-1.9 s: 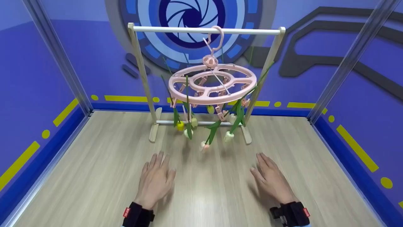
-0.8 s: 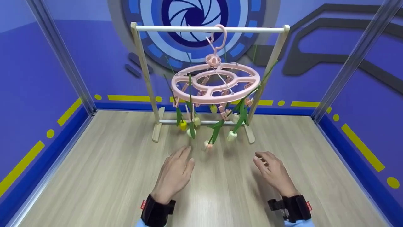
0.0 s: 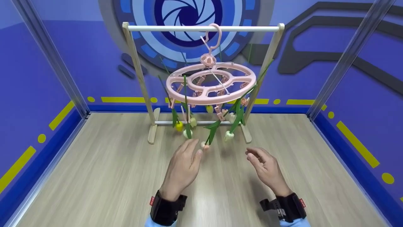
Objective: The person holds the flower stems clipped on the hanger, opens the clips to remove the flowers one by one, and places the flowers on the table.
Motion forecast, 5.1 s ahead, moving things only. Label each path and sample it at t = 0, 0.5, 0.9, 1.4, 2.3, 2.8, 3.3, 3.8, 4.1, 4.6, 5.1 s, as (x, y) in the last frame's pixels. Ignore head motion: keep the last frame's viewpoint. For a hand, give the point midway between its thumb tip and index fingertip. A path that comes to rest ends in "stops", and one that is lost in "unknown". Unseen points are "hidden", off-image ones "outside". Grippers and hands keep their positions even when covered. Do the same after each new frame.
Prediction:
pink tulip: (215, 127) (215, 127) (215, 127) (215, 127) (222, 122) (223, 130) stops
left hand: (203, 147) (210, 140) (217, 134) (220, 126) (221, 125) (216, 126) (213, 125) stops
right hand: (249, 154) (236, 146) (229, 137) (223, 127) (221, 129) (222, 130) (221, 132) stops

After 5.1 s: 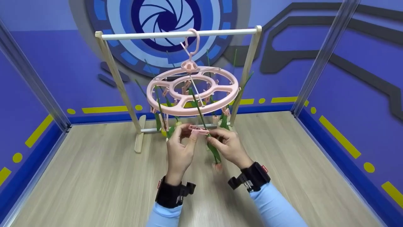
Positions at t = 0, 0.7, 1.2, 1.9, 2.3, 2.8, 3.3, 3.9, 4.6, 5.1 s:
pink tulip: (207, 133) (207, 134) (207, 134) (208, 136) (210, 137) (211, 139) (218, 142) (227, 145) (239, 143) (257, 142)
right hand: (209, 138) (208, 139) (210, 139) (210, 142) (210, 142) (211, 145) (219, 147) (228, 151) (240, 148) (256, 147)

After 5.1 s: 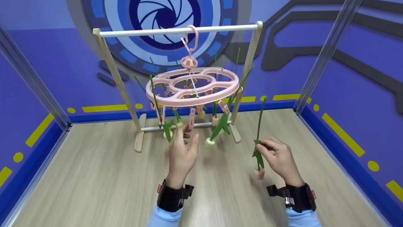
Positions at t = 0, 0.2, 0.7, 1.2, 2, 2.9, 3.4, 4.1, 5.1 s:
pink tulip: (258, 141) (263, 141) (275, 140) (282, 140) (282, 148) (277, 161) (274, 165) (276, 172) (276, 172)
left hand: (196, 132) (198, 136) (207, 145) (222, 153) (236, 165) (237, 166) (237, 167) (234, 165) (217, 150)
right hand: (258, 146) (263, 146) (273, 145) (278, 146) (279, 150) (274, 162) (275, 164) (272, 157) (258, 152)

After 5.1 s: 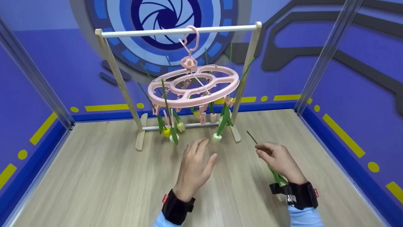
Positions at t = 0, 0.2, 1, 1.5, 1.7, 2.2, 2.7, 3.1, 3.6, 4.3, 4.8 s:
white tulip: (227, 110) (227, 110) (227, 110) (227, 110) (227, 110) (229, 111) (227, 115) (223, 119) (220, 121) (218, 123) (216, 123)
left hand: (215, 149) (214, 148) (228, 138) (229, 121) (229, 115) (227, 108) (228, 106) (224, 110) (216, 113) (211, 117) (210, 120)
right hand: (257, 152) (252, 150) (238, 126) (234, 116) (233, 114) (229, 116) (224, 122) (222, 126) (218, 130) stops

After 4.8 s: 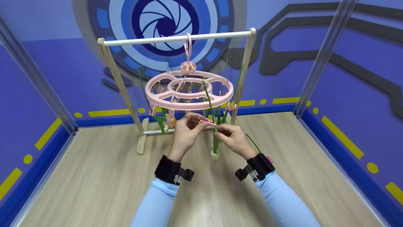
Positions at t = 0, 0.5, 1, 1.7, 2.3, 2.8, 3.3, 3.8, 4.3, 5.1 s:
white tulip: (214, 125) (213, 126) (212, 127) (212, 128) (212, 128) (212, 128) (212, 128) (214, 128) (217, 130) (233, 131)
left hand: (208, 123) (206, 124) (206, 125) (204, 126) (203, 125) (203, 125) (204, 125) (201, 124) (198, 122) (195, 122)
right hand: (216, 135) (216, 136) (215, 137) (215, 138) (214, 139) (215, 139) (216, 139) (217, 139) (219, 139) (233, 140)

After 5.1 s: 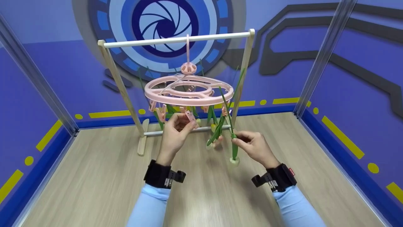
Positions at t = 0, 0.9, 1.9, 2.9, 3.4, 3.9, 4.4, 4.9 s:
white tulip: (232, 132) (247, 137) (256, 142) (258, 156) (257, 162) (256, 164) stops
left hand: (195, 123) (191, 131) (196, 151) (213, 162) (219, 165) (223, 165) (224, 169) (226, 172)
right hand: (233, 140) (248, 146) (258, 152) (259, 161) (258, 165) (259, 165) (259, 167) (260, 169)

